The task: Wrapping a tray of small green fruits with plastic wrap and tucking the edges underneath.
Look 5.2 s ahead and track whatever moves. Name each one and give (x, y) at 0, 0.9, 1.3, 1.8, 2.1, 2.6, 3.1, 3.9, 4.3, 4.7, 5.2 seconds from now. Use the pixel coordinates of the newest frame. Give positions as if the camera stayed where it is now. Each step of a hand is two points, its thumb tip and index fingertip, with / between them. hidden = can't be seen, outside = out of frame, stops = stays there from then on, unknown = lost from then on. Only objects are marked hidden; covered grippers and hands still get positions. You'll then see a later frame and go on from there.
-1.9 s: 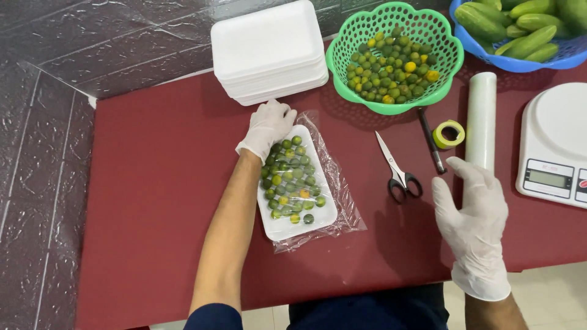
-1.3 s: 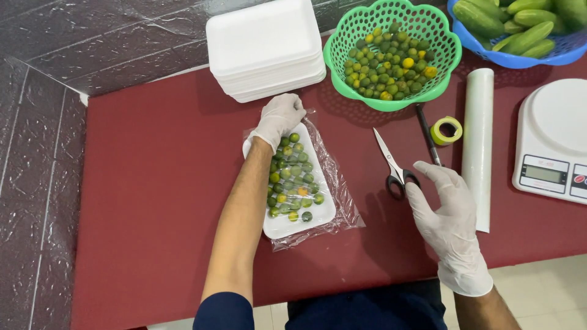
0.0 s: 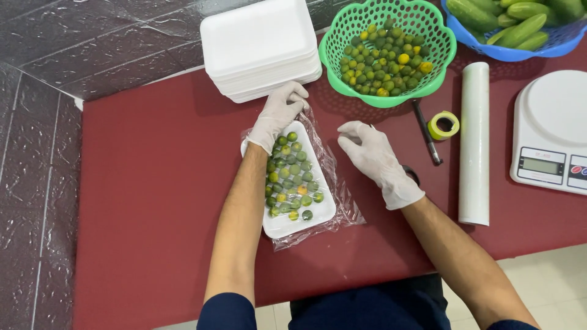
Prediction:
white foam tray of small green fruits: (290, 179) (290, 179) (290, 179) (290, 179) (290, 179) (290, 179) (291, 176) (284, 175) (277, 179) (277, 185) (287, 194)
clear plastic wrap sheet: (304, 179) (303, 178) (303, 179) (304, 179) (304, 177) (304, 176) (304, 175) (294, 173) (285, 174) (284, 179) (291, 186)
left hand: (302, 107)/(309, 97) (304, 102)/(317, 99) (299, 110)/(315, 95) (304, 114)/(313, 111) (304, 114)/(315, 110) (305, 114)/(310, 106) (301, 112)/(309, 106) (266, 112)/(274, 103) (239, 120)/(244, 110) (231, 142)/(231, 131) (233, 167)/(231, 157)
right hand: (342, 141)/(341, 130) (313, 122)/(309, 115) (315, 122)/(311, 115) (312, 127)/(309, 118) (315, 136)/(310, 127) (317, 144)/(310, 139) (327, 164)/(320, 159) (341, 182)/(330, 174) (344, 174)/(334, 165) (341, 160)/(335, 153) (344, 148)/(336, 142)

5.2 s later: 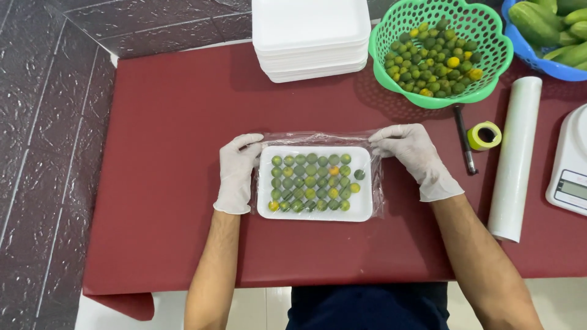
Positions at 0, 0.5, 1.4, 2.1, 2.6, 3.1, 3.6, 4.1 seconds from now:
right hand: (376, 146)/(369, 139) (379, 143)/(368, 133) (368, 142)/(363, 131) (371, 141)/(366, 130) (367, 142)/(363, 130) (373, 141)/(361, 133) (375, 139)/(364, 128) (358, 145)/(356, 122)

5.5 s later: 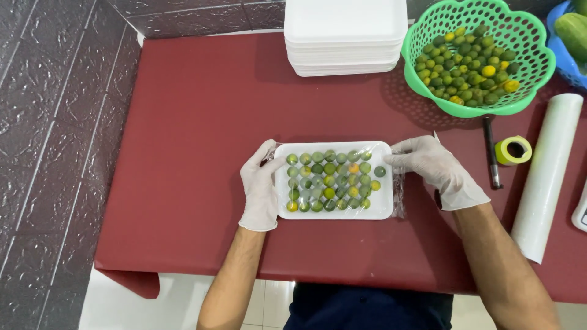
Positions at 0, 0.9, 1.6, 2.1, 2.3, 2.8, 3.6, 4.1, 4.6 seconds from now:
white foam tray of small green fruits: (334, 181) (337, 183) (339, 183) (339, 186) (338, 187) (337, 188) (340, 176) (346, 173) (352, 174)
clear plastic wrap sheet: (337, 181) (338, 184) (340, 184) (342, 187) (340, 188) (340, 189) (341, 179) (346, 177) (351, 177)
left hand: (286, 158)/(274, 141) (287, 169)/(285, 158) (285, 168)/(282, 166) (286, 165)/(283, 165) (284, 166)/(284, 165) (284, 168)/(285, 162) (306, 132)/(301, 116) (335, 119)/(334, 103) (362, 116)/(363, 102)
right hand: (380, 163)/(382, 154) (392, 160)/(391, 167) (389, 159)/(394, 166) (392, 161)/(399, 176) (391, 163)/(398, 177) (393, 168)/(399, 181) (407, 148)/(413, 165) (409, 144)/(413, 157) (408, 146)/(412, 156)

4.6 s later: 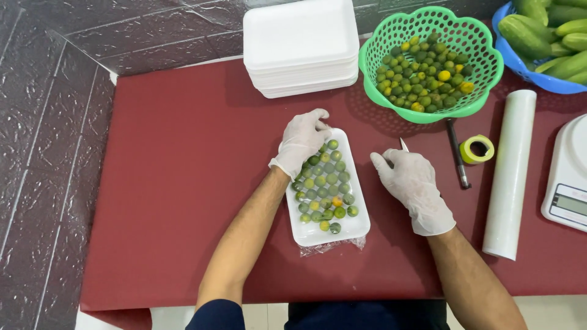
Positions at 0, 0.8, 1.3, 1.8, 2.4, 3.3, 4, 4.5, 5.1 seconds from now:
white foam tray of small green fruits: (326, 188) (325, 189) (336, 195) (342, 198) (336, 195) stops
clear plastic wrap sheet: (327, 191) (326, 190) (337, 195) (344, 199) (344, 198) (344, 199) (343, 198) stops
left hand: (329, 130)/(330, 117) (293, 135)/(295, 128) (297, 148)/(299, 135) (307, 139)/(306, 128) (304, 140)/(311, 134) (306, 141)/(307, 145) (309, 138)/(314, 143) (320, 140)/(322, 137) (321, 134)/(324, 142)
right hand: (373, 156)/(380, 165) (358, 153)/(359, 146) (365, 149)/(365, 143) (371, 151)/(372, 145) (345, 132)/(342, 126) (331, 129)/(328, 125) (325, 135)/(331, 138) (327, 127)/(329, 132) (326, 128)/(326, 130)

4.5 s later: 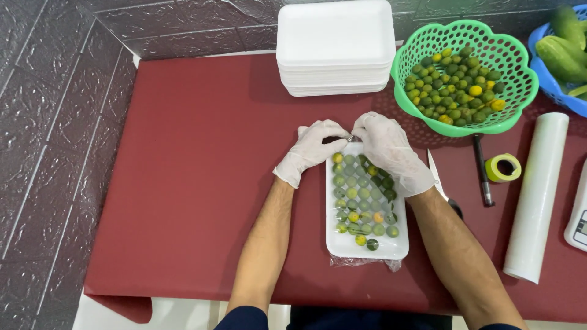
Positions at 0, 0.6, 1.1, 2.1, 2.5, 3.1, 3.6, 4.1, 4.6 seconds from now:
left hand: (349, 143)/(350, 140) (352, 137)/(353, 145) (347, 120)/(349, 138) (344, 120)/(345, 141) (350, 131)/(352, 139) (352, 136)/(350, 138) (348, 140)/(347, 139) (344, 135)/(345, 136) (343, 135)/(344, 134)
right hand: (356, 130)/(357, 135) (355, 131)/(355, 134) (355, 132)/(357, 135) (358, 128)/(355, 133) (355, 132)/(357, 140) (362, 134)/(361, 139) (372, 138)/(369, 138) (375, 134)/(374, 136) (378, 133)/(377, 132)

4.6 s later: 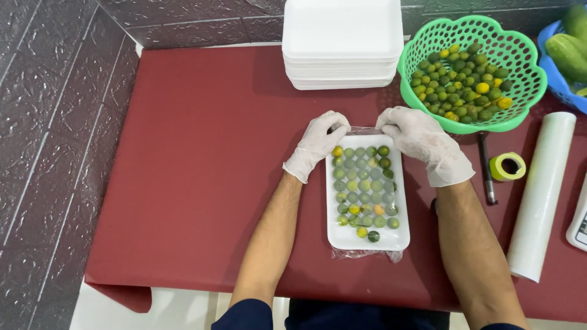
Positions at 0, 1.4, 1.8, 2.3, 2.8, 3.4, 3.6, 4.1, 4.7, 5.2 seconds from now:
white foam tray of small green fruits: (366, 192) (366, 192) (366, 192) (365, 192) (365, 191) (363, 192) (363, 192) (362, 194) (358, 200) (361, 203)
clear plastic wrap sheet: (366, 192) (366, 192) (365, 191) (365, 190) (365, 190) (362, 191) (362, 192) (361, 195) (356, 202) (359, 204)
left hand: (347, 129)/(349, 129) (343, 128)/(346, 127) (342, 125)/(344, 124) (340, 124)/(341, 123) (334, 120)/(334, 126) (328, 123)/(326, 128) (327, 128)/(325, 130) (325, 129)/(326, 132) (321, 137)/(335, 129) (324, 140)/(339, 143)
right hand: (383, 128)/(381, 128) (388, 125)/(384, 122) (387, 123)/(381, 118) (386, 124)/(381, 118) (386, 125)/(383, 118) (381, 128)/(370, 125) (375, 132)/(369, 127) (375, 140)/(368, 129) (374, 143)/(365, 144) (371, 142)/(367, 144)

